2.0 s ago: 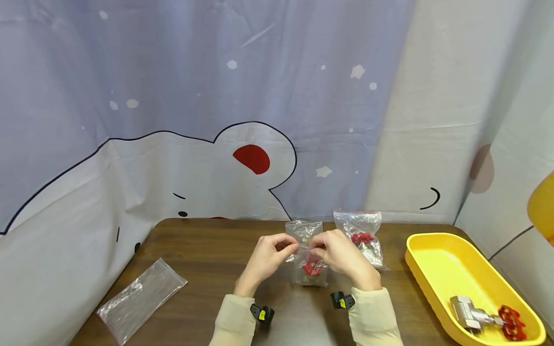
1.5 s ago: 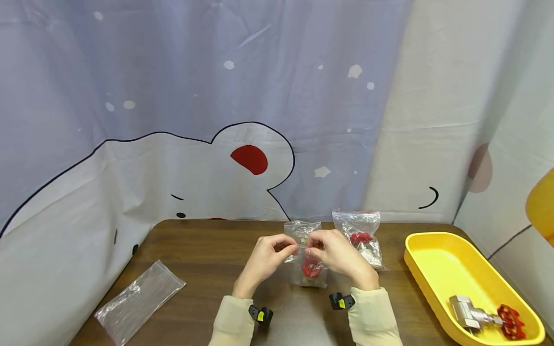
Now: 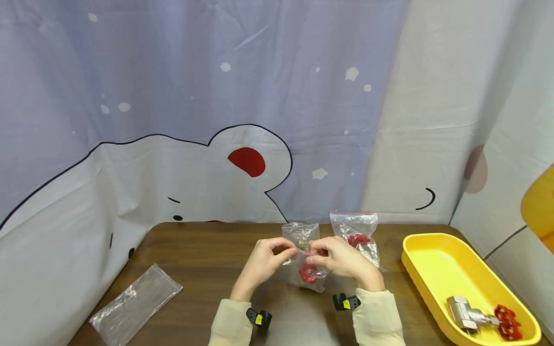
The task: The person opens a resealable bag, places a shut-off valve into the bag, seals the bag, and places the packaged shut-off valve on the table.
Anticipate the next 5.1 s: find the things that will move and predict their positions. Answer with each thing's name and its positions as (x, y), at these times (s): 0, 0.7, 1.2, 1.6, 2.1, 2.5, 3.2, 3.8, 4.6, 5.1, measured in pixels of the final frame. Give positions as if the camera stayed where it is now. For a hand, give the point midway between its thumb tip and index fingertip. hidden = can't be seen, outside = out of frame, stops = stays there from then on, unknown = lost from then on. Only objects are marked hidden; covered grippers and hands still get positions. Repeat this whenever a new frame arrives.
right hand: (312, 259) (313, 262) (309, 260) (310, 260) (313, 260) (314, 260) (319, 261) (322, 263) (325, 261) (325, 256)

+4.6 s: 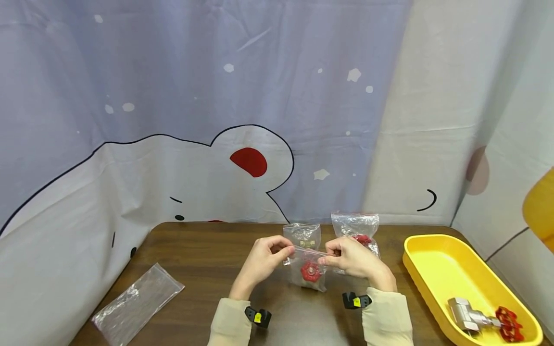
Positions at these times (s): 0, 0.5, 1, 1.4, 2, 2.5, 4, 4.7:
small clear bag containing a brass valve with red handle: (308, 270) (309, 269) (309, 269) (309, 267) (308, 269) (278, 241) (263, 246) (262, 246)
left hand: (294, 249) (293, 248) (296, 247) (298, 247) (307, 254) (275, 228) (254, 230) (206, 245)
right hand: (327, 262) (327, 257) (325, 255) (319, 262) (312, 258) (284, 232) (280, 229) (261, 239)

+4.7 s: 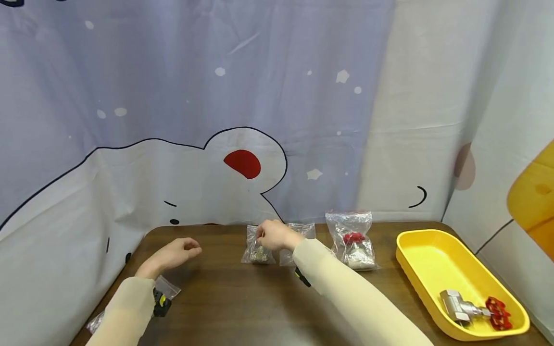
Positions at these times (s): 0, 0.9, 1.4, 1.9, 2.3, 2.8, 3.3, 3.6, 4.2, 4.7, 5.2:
large clear resealable bag: (147, 300) (165, 308) (174, 312) (214, 304) (248, 291) (266, 278) (280, 274) (285, 272) (285, 274) (293, 271) (290, 272)
right hand: (257, 240) (222, 282) (217, 273) (246, 277) (269, 269) (278, 268) (290, 260) (296, 256) (310, 254) (313, 248) (307, 250)

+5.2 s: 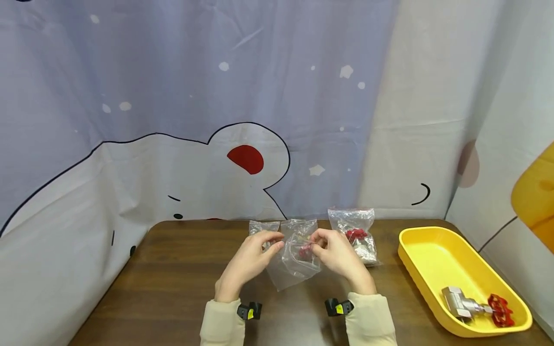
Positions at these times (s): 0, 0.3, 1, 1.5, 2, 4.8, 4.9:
left hand: (284, 240) (289, 243) (293, 250) stops
right hand: (309, 245) (309, 245) (309, 244) (316, 244) (341, 238) unknown

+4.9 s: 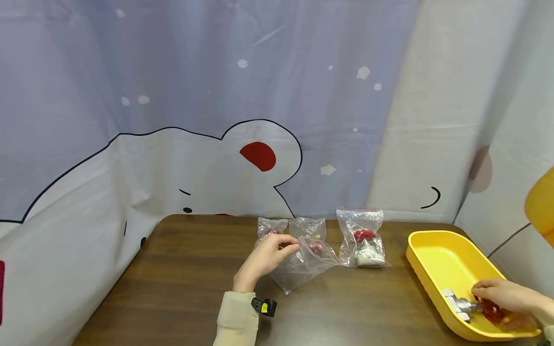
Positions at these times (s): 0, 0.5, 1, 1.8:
steel shut-off valve with red handwheel: hidden (471, 304) (470, 277) hidden

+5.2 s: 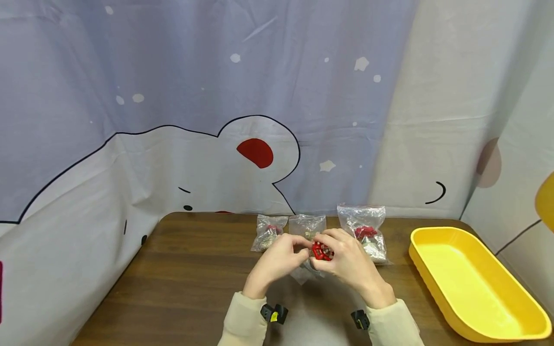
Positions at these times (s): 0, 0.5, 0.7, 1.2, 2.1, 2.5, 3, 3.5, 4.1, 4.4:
steel shut-off valve with red handwheel: (316, 256) (313, 259) (313, 260) (310, 262) (304, 257) (306, 252) (306, 250) (304, 259) (308, 261) (314, 270)
left hand: (311, 248) (301, 258) (304, 251) (303, 244) (306, 234) (303, 230) (298, 229) (297, 230) (300, 237) (300, 241)
right hand: (312, 247) (307, 251) (306, 252) (301, 252) (300, 243) (304, 243) (313, 245) (326, 240) (330, 244) (331, 244)

